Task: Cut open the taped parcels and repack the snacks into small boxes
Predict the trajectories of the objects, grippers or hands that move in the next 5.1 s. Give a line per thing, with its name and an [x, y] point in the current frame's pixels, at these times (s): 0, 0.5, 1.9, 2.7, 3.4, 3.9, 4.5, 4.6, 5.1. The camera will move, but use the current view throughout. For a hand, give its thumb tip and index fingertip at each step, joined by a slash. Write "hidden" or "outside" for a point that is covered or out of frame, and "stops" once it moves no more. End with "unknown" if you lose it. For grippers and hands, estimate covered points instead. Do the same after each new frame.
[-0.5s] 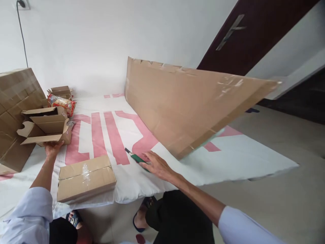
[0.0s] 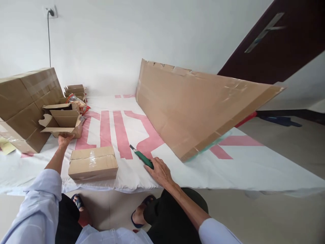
green utility knife: [143, 157] [144, 155] [109, 155] [95, 158] [92, 158] [108, 155] [108, 157] [110, 156] [115, 157]
small taped cardboard parcel: [93, 163] [94, 164] [104, 167] stops
right hand: [147, 165]/[148, 163] [148, 160]/[149, 163] [119, 154]/[120, 159] [105, 155]/[107, 159] [103, 154]/[106, 160] [116, 152]/[121, 157] [116, 154]/[123, 160] [117, 154]/[123, 160] [121, 156]/[117, 160]

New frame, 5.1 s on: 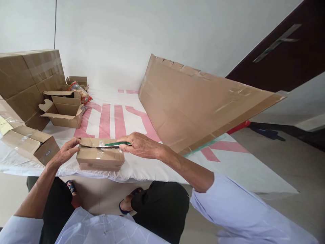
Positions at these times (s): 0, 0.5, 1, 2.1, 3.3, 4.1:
green utility knife: [115, 144] [118, 142] [128, 144] [147, 158] stops
left hand: [81, 148]/[83, 147] [84, 146]/[84, 146] [84, 146]/[86, 145] [83, 162]/[88, 133] [70, 147]/[69, 134] [91, 162]/[82, 141]
right hand: [119, 145]/[115, 149] [122, 143]/[121, 147] [129, 146]/[132, 152] [113, 168]/[114, 136] [127, 145]/[123, 136] unknown

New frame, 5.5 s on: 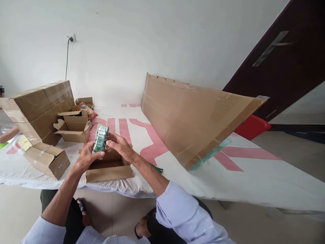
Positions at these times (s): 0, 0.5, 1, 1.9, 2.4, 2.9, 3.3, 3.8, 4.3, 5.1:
small taped cardboard parcel: [109, 165] [109, 165] [109, 165] [109, 165] [109, 165] [128, 163] [127, 161] [127, 161] [126, 158] [89, 139]
small taped cardboard parcel: [47, 160] [47, 160] [47, 160] [47, 160] [47, 160] [47, 160] [83, 156] [72, 168] stops
green and white pouch: [101, 138] [102, 138] [100, 140] [102, 137] [103, 137] [114, 125] [121, 130] [122, 130] [129, 124] [104, 140]
left hand: [106, 153]/[104, 145] [104, 153]/[107, 141] [93, 128]/[95, 131] [100, 139]/[100, 132] [101, 140]/[101, 131] [110, 176]/[113, 166] [85, 166]/[98, 146] [73, 174]/[85, 153] [125, 171]/[124, 168] unknown
right hand: [105, 142]/[102, 135] [102, 143]/[101, 139] [104, 147]/[104, 145] [100, 149]/[100, 144] [100, 147]/[101, 143] [116, 135]/[116, 131] [122, 139]/[123, 136] [125, 139]/[124, 134] [131, 133]/[130, 129] [108, 144]/[106, 142]

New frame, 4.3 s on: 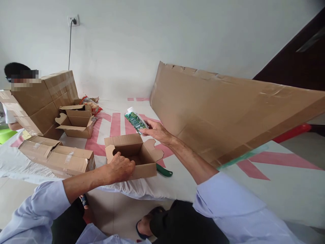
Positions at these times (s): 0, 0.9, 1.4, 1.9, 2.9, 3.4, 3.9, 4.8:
small taped cardboard parcel: [131, 157] [91, 135] [72, 124] [73, 132] [78, 124] [80, 118] [81, 115] [80, 112]
green and white pouch: [136, 121] [107, 137] [91, 138] [92, 133] [93, 124] [94, 119] [94, 117] [94, 115]
right hand: [138, 131]/[137, 126] [112, 142]/[110, 139] [93, 143]/[88, 136] [91, 140]/[88, 133] [94, 127]/[93, 123] [95, 122]/[94, 118] [96, 120]/[94, 117] [134, 133]/[132, 131]

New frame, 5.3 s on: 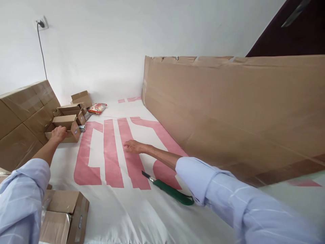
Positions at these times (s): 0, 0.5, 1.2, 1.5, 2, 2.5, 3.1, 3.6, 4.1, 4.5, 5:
small taped cardboard parcel: [60, 216] [60, 216] [95, 196] [105, 194] stops
red and orange snack bag: [97, 108] [97, 108] [97, 108] [97, 108] [97, 108] [97, 108] [99, 109] [100, 99] [71, 103] stops
left hand: [69, 134]/[67, 134] [55, 200]/[72, 163] [95, 219]/[102, 180] [102, 187]/[101, 162] [87, 152]/[86, 151] [88, 152]/[87, 149] [89, 155]/[89, 152] [88, 157]/[89, 152] [89, 157]/[89, 152] [77, 151]/[69, 150] [79, 142]/[72, 141]

